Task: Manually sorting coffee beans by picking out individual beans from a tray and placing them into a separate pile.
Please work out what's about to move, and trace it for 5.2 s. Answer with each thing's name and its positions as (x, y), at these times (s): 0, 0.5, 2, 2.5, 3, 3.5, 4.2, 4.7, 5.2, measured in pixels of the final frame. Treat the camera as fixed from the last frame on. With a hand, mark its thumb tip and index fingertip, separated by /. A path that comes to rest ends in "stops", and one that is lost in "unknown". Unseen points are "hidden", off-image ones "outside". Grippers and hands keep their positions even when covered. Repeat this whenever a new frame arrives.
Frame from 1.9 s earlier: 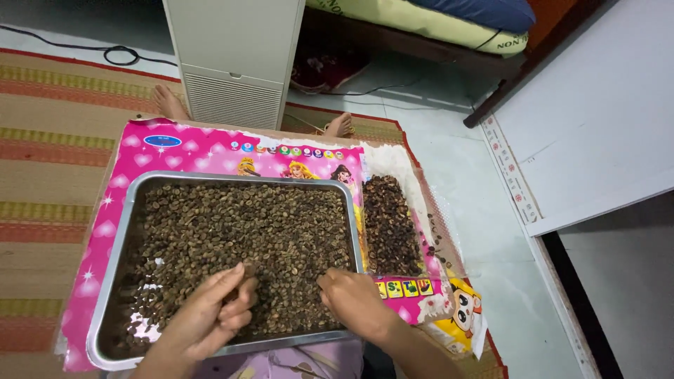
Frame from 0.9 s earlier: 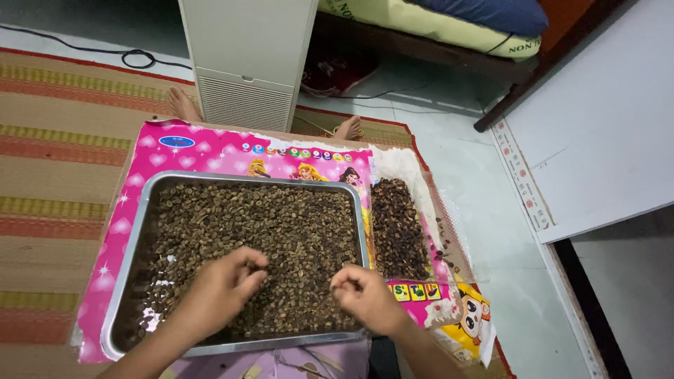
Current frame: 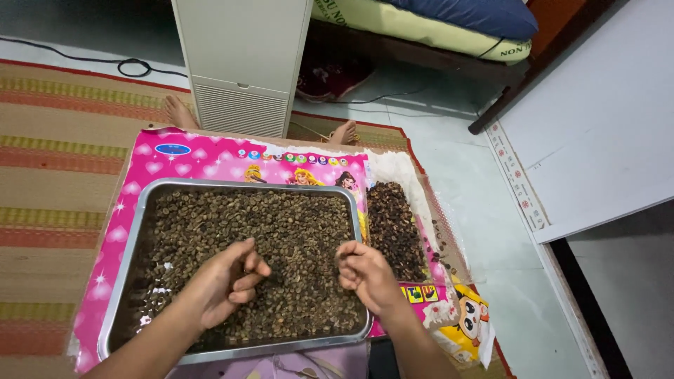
mass of greenish-brown coffee beans: (251, 258) (251, 258) (247, 264) (236, 265) stops
left hand: (250, 243)/(249, 265) (260, 241)/(272, 259) (204, 344)/(181, 294) (234, 266)/(236, 235) (171, 304)/(170, 287) (176, 307)/(173, 292) (239, 293)/(239, 273) (241, 291)/(243, 282) (202, 297)/(201, 286)
right hand: (345, 264)/(335, 256) (311, 275)/(309, 267) (319, 327)/(326, 270) (260, 263)/(245, 222) (331, 282)/(322, 268) (280, 270)/(273, 265) (287, 272)/(280, 268) (305, 275)/(307, 270) (314, 274)/(300, 265)

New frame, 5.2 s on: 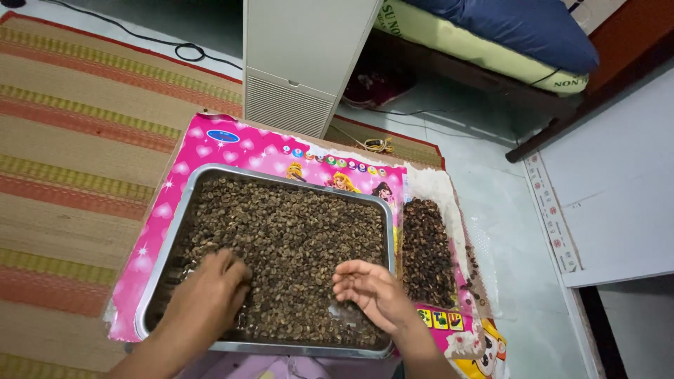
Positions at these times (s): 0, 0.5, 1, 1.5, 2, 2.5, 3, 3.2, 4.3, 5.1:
left hand: (241, 287)/(241, 275) (272, 328)/(279, 268) (235, 274)/(234, 249) (235, 301)/(234, 278) (261, 264)/(264, 248) (248, 275)/(252, 274) (208, 261)/(209, 281) (239, 270)/(238, 296) (296, 274)/(298, 270) (303, 287)/(303, 286)
right hand: (352, 282)/(338, 271) (310, 320)/(302, 291) (358, 275)/(350, 258) (331, 283)/(321, 271) (347, 268)/(339, 259) (331, 247)/(325, 238) (355, 257)/(351, 262) (343, 284)/(339, 282) (345, 289)/(341, 277) (356, 308)/(352, 299)

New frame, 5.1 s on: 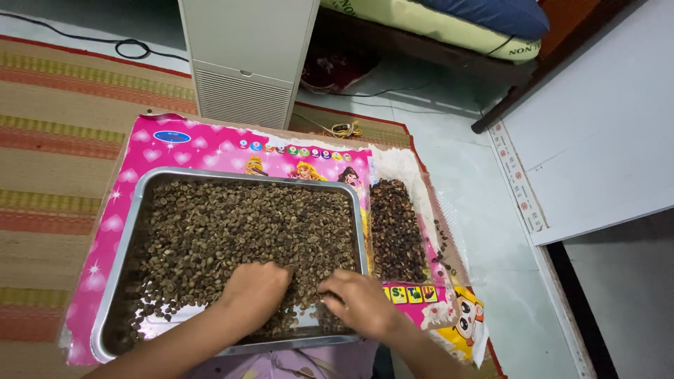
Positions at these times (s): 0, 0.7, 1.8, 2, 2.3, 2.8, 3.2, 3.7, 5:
left hand: (272, 284)/(272, 283) (263, 286)/(259, 296) (229, 275)/(212, 308) (268, 298)/(275, 298) (288, 307)/(283, 299) (266, 288)/(266, 294) (230, 264)/(232, 271) (240, 316)/(245, 309) (208, 291)/(209, 295)
right hand: (328, 299)/(323, 290) (329, 290)/(321, 283) (296, 305)/(299, 301) (310, 289)/(311, 288) (346, 276)/(337, 267) (306, 310)/(304, 306) (331, 274)/(330, 276) (318, 307)/(313, 308) (313, 266)/(305, 272)

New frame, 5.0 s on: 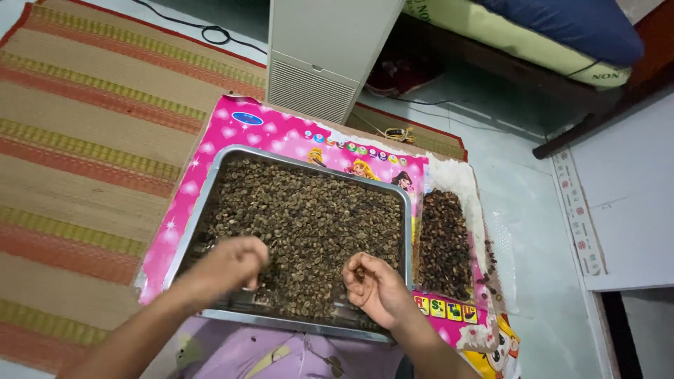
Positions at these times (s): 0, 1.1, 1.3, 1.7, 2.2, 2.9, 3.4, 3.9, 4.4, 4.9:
small handful of dark coffee beans: (360, 276) (333, 268) (334, 270) (335, 273) (337, 276) (334, 279) (332, 281) hidden hidden hidden
left hand: (262, 265)/(263, 269) (252, 297)/(253, 300) (258, 285)/(256, 292) (216, 221)/(222, 235) (261, 276)/(263, 267) (263, 260)/(258, 269) (277, 247)/(290, 246) (379, 308)/(392, 298) (231, 278)/(221, 253) (296, 299)/(297, 254)
right hand: (361, 261)/(352, 265) (330, 253)/(319, 254) (296, 273)/(290, 273) (275, 280)/(274, 278) (342, 270)/(328, 266) (303, 293)/(299, 290) (343, 260)/(327, 257) (375, 265)/(360, 255) (434, 258)/(436, 243) (336, 297)/(334, 247)

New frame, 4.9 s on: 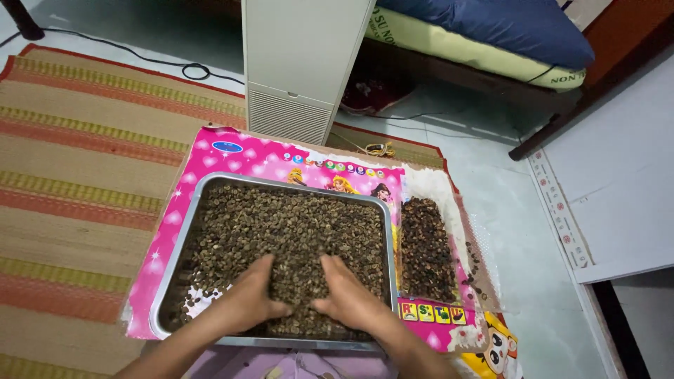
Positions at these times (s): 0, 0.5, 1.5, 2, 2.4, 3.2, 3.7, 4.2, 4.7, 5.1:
left hand: (283, 313)/(280, 269) (283, 272)/(297, 248) (252, 266)/(262, 262) (267, 283)/(271, 282) (240, 285)/(248, 278) (249, 285)/(261, 273) (311, 301)/(309, 286) (261, 294)/(257, 282) (303, 303)/(308, 297) (281, 290)/(281, 281)
right hand: (321, 306)/(316, 257) (347, 266)/(332, 251) (345, 289)/(342, 281) (345, 285)/(340, 277) (323, 275)/(319, 270) (304, 288)/(296, 283) (382, 260)/(371, 259) (342, 280)/(337, 266) (379, 267)/(368, 254) (354, 281)/(354, 273)

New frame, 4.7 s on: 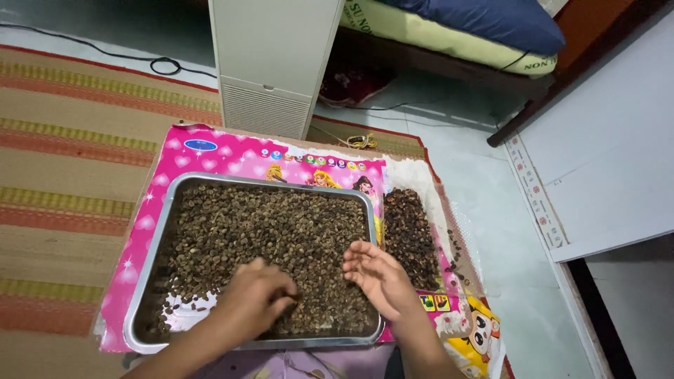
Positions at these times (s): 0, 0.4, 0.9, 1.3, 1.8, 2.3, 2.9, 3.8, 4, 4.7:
left hand: (288, 302)/(293, 296) (265, 291)/(265, 282) (257, 299)/(261, 293) (257, 296)/(258, 295) (275, 273)/(274, 294) (305, 294)/(300, 292) (286, 256)/(287, 276) (324, 248)/(323, 251) (317, 250)/(318, 245) (307, 304)/(305, 305)
right hand: (363, 261)/(352, 249) (339, 277)/(338, 269) (355, 269)/(344, 258) (338, 290)/(328, 285) (327, 288)/(324, 287) (372, 274)/(365, 275) (344, 274)/(343, 263) (344, 283)/(340, 270) (345, 279)/(342, 276) (365, 239)/(363, 236)

